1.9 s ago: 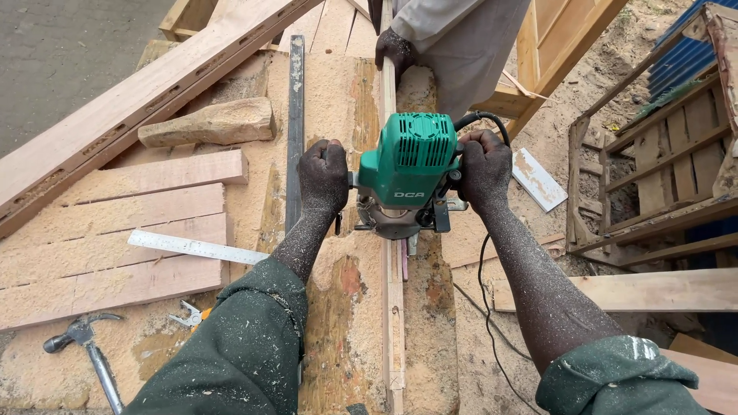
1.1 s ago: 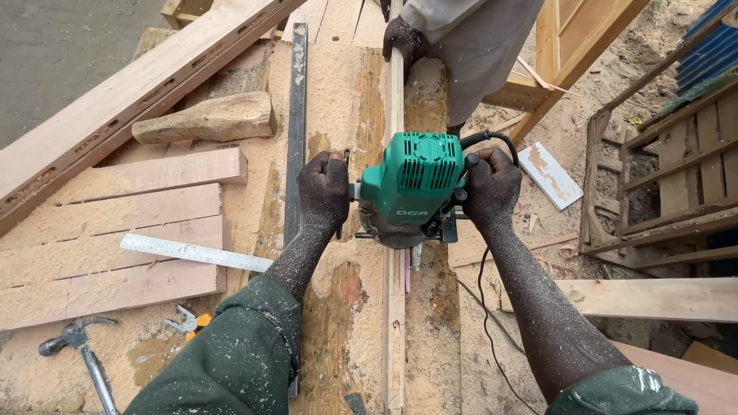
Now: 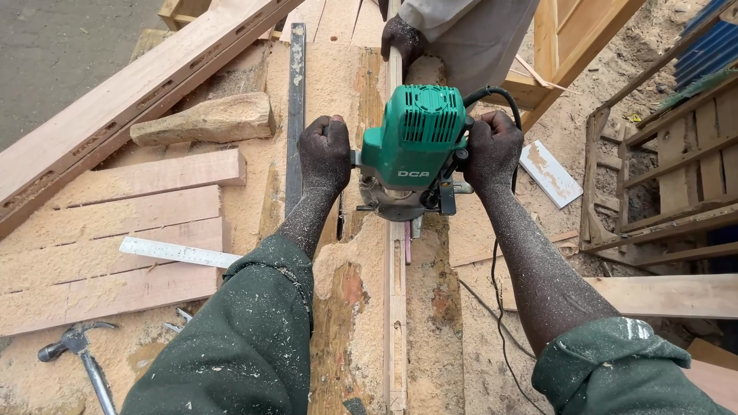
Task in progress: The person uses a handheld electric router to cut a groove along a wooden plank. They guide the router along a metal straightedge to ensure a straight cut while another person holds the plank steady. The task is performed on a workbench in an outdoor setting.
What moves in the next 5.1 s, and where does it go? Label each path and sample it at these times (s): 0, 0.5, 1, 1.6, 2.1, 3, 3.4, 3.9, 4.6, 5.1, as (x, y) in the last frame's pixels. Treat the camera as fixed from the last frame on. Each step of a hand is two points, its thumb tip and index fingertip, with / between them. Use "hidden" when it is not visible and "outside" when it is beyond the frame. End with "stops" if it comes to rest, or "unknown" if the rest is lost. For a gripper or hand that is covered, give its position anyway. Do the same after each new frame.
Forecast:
green electric router: (413, 152) (403, 135) (401, 157) (398, 176) (400, 158) (386, 140) (389, 138) (420, 151) (406, 184) (401, 184)
narrow wooden plank with routed slots: (397, 242) (397, 242) (397, 242) (397, 242) (397, 242) (397, 242) (374, 229) (392, 249) stops
left hand: (333, 118)/(342, 136) (327, 102)/(337, 119) (321, 119)/(330, 139) (315, 138)/(323, 158) (320, 124)/(328, 143) (306, 97)/(308, 111) (371, 331)/(348, 290) (351, 254)/(342, 239) (321, 137)/(329, 164) (317, 142)/(326, 169)
right hand: (480, 126)/(471, 127) (469, 112)/(461, 113) (470, 132)/(458, 133) (469, 151)/(459, 151) (465, 136)/(457, 137) (460, 116)/(451, 117) (460, 113)/(455, 124) (486, 122)/(484, 135) (480, 150)/(470, 153) (473, 155)/(463, 156)

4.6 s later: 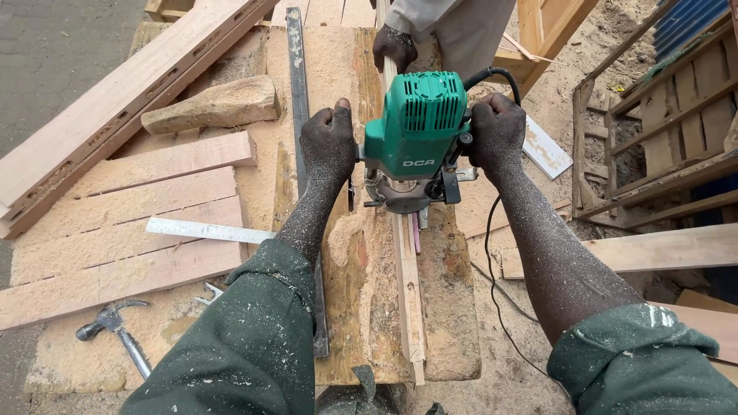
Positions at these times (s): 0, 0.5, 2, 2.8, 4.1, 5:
green electric router: (416, 142) (412, 142) (409, 114) (414, 141) (412, 128) (419, 149)
left hand: (338, 101)/(344, 128) (334, 106)/(342, 134) (335, 83)/(338, 110) (332, 107)/(341, 129) (335, 96)/(341, 117) (335, 115)/(343, 134)
right hand: (483, 106)/(473, 110) (476, 111)/(467, 114) (468, 86)/(459, 96) (472, 110)/(465, 117) (466, 97)/(459, 104) (479, 120)/(471, 124)

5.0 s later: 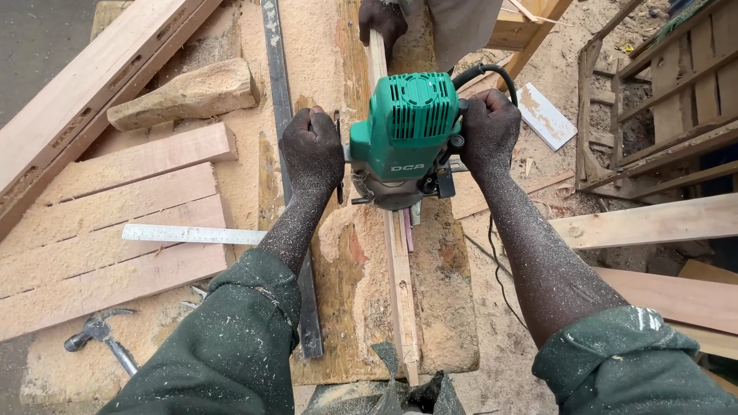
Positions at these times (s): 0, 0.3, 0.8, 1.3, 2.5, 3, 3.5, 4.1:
green electric router: (407, 142) (405, 143) (400, 132) (398, 92) (395, 143) (389, 95) (394, 145) (391, 72)
left hand: (310, 109)/(322, 129) (312, 113)/(325, 131) (313, 102)/(315, 128) (312, 63)/(314, 89) (304, 116)/(315, 131) (305, 66)/(315, 82) (302, 115)/(313, 134) (293, 30)/(308, 54)
right hand: (474, 105)/(465, 109) (463, 101)/(457, 114) (462, 85)/(462, 111) (458, 59)/(454, 73) (454, 108)/(449, 115) (450, 65)/(443, 70) (455, 110)/(448, 116) (463, 39)/(458, 50)

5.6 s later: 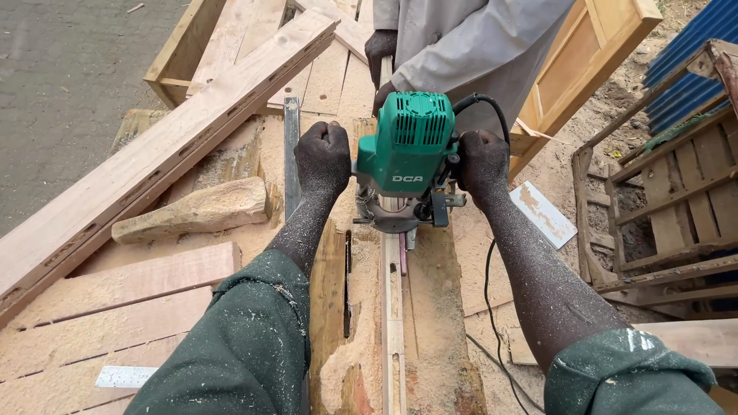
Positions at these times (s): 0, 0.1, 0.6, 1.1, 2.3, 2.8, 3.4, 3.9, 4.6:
green electric router: (407, 160) (407, 158) (404, 162) (403, 163) (406, 169) (408, 200) (408, 210) stops
left hand: (331, 127)/(338, 141) (331, 126)/(339, 140) (330, 131)/(337, 145) (328, 130)/(336, 145) (327, 139)/(335, 151) (324, 168)/(334, 180) (323, 179)/(332, 193) (322, 176)/(332, 191) (324, 184)/(335, 201)
right hand: (462, 138)/(455, 146) (462, 134)/(455, 144) (470, 134)/(464, 149) (469, 138)/(465, 150) (471, 140)/(465, 153) (474, 172)/(466, 184) (476, 183)/(470, 195) (474, 183)/(470, 195) (459, 184)/(456, 200)

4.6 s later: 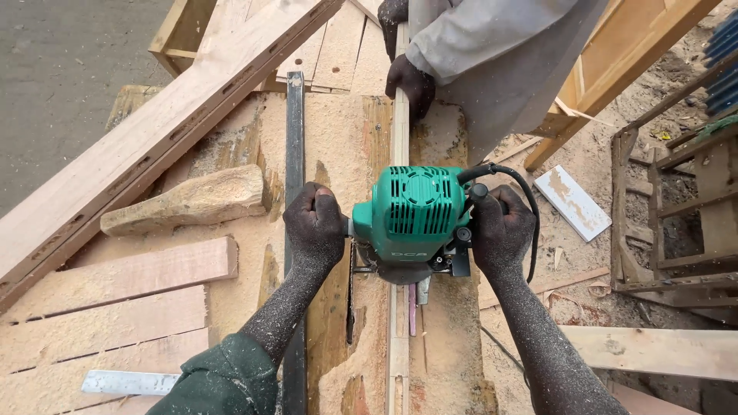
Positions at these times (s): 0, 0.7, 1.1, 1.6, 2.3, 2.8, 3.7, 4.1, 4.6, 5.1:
green electric router: (412, 224) (415, 200) (415, 182) (415, 179) (412, 173) (420, 182) (411, 176) (408, 196) (409, 191) (405, 177)
left hand: (316, 187)/(329, 207) (317, 164)/(329, 175) (322, 146)/(333, 158) (323, 142)/(333, 155) (327, 142)/(337, 153) (326, 148)/(336, 159) (318, 141)/(328, 153) (313, 160)/(323, 172) (312, 157)/(324, 167) (314, 144)/(325, 155)
right hand: (482, 191)/(477, 210) (497, 169)/(493, 186) (500, 152)/(492, 169) (498, 149)/(491, 167) (490, 142)/(481, 161) (502, 153)/(495, 167) (498, 148)/(491, 166) (496, 168)/(484, 180) (491, 165)/(484, 179) (480, 155)/(478, 170)

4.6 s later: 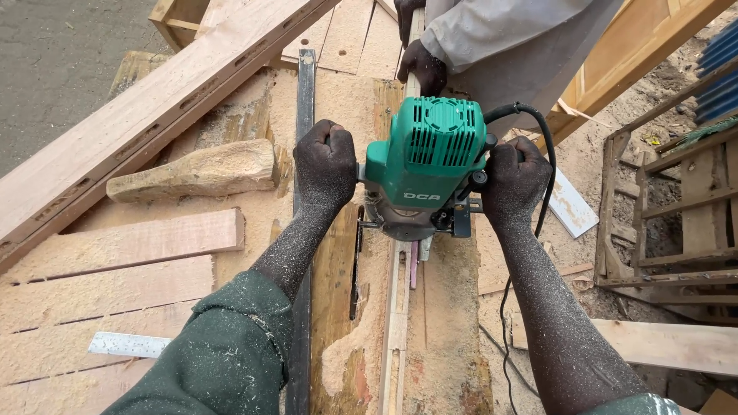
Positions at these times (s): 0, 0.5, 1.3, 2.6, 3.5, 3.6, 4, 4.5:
green electric router: (424, 169) (420, 156) (415, 142) (452, 204) (436, 204) (437, 201) (435, 175) (437, 201)
narrow wooden plank with routed slots: (401, 251) (401, 251) (390, 237) (415, 285) stops
left hand: (334, 129)/(344, 141) (335, 118)/(344, 130) (383, 362)/(342, 344) (357, 159)/(366, 165) (341, 169)/(353, 185) (347, 166)/(358, 184) (347, 142)/(357, 159) (343, 164)/(352, 179)
right hand: (504, 148)/(496, 162) (493, 139)/(490, 153) (496, 122)/(509, 146) (530, 178)/(527, 194) (514, 180)/(508, 195) (512, 176)/(508, 190) (502, 157)/(498, 167) (513, 178)/(508, 193)

